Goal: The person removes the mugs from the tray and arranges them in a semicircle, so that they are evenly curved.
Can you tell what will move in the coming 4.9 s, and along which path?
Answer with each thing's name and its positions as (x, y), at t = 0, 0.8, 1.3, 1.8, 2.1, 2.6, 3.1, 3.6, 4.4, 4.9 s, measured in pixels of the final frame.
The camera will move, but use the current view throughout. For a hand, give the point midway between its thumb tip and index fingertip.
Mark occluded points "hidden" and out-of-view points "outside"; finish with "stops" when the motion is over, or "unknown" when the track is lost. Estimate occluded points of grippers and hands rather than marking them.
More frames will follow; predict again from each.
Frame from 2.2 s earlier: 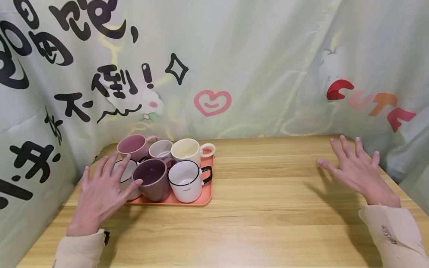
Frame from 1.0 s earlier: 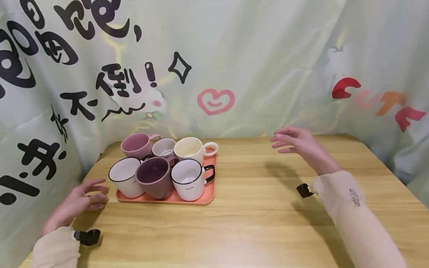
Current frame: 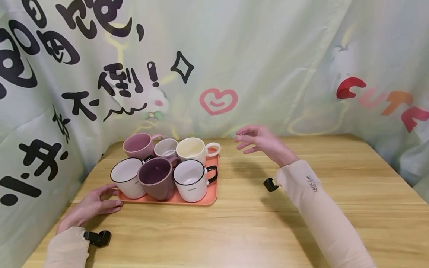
white mug with black rim and handle: (190, 181) (190, 181) (190, 181) (190, 181) (191, 181) (191, 181) (192, 170) (202, 169) (220, 164) (231, 164)
right hand: (241, 137) (219, 153) (213, 158) (209, 168) (209, 171) (209, 173) (211, 160) (221, 159) (240, 155) (252, 155)

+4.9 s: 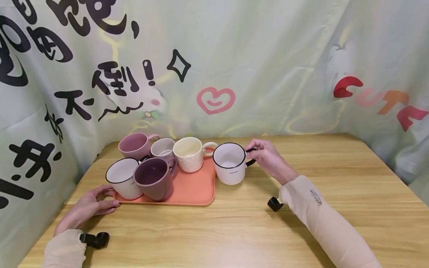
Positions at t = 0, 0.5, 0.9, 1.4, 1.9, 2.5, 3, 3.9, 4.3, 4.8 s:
white mug with black rim and handle: (229, 164) (236, 172) (245, 177) (250, 173) (249, 172) (247, 173) (248, 173) stops
right hand: (250, 155) (256, 162) (264, 165) (265, 159) (263, 158) (259, 158) (260, 161) (253, 136) (244, 135) (228, 133)

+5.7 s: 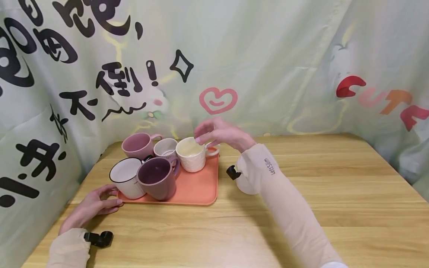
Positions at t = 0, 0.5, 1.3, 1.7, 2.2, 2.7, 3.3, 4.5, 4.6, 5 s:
dark purple mug: (157, 179) (157, 179) (157, 179) (157, 178) (158, 179) (162, 179) (166, 179) (169, 166) (170, 165) (180, 152)
right hand: (198, 138) (190, 147) (178, 158) (174, 163) (176, 165) (183, 169) (186, 175) (192, 161) (193, 160) (204, 148)

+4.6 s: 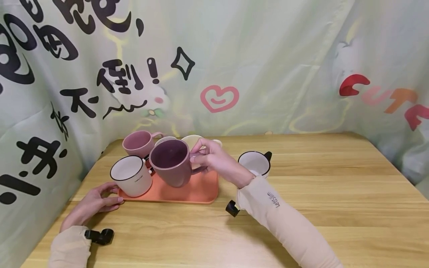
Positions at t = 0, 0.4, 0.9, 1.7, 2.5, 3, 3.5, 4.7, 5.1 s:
dark purple mug: (171, 163) (181, 151) (198, 141) (226, 128) (243, 130) (253, 132) (257, 137) (258, 144) (257, 144)
right hand: (194, 158) (205, 146) (222, 136) (249, 124) (267, 126) (276, 129) (280, 135) (278, 136) (274, 134)

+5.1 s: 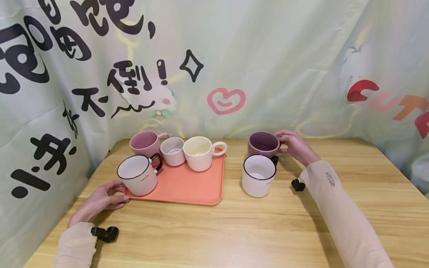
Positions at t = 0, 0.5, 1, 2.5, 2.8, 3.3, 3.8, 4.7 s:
right hand: (280, 137) (287, 125) (283, 136) (223, 119) (214, 127) (199, 134) (185, 142) (165, 155)

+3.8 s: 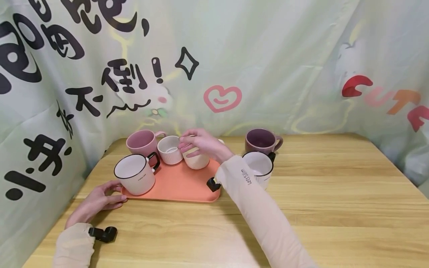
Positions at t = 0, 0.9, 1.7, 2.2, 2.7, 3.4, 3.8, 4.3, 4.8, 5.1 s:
white mug with black rim and handle: (134, 174) (134, 174) (134, 174) (133, 176) (132, 175) (147, 172) (154, 162) (159, 152) (166, 143) (173, 137)
right hand: (182, 141) (162, 154) (158, 156) (160, 160) (153, 169) (162, 164) (169, 158) (175, 148) (185, 138) (192, 132)

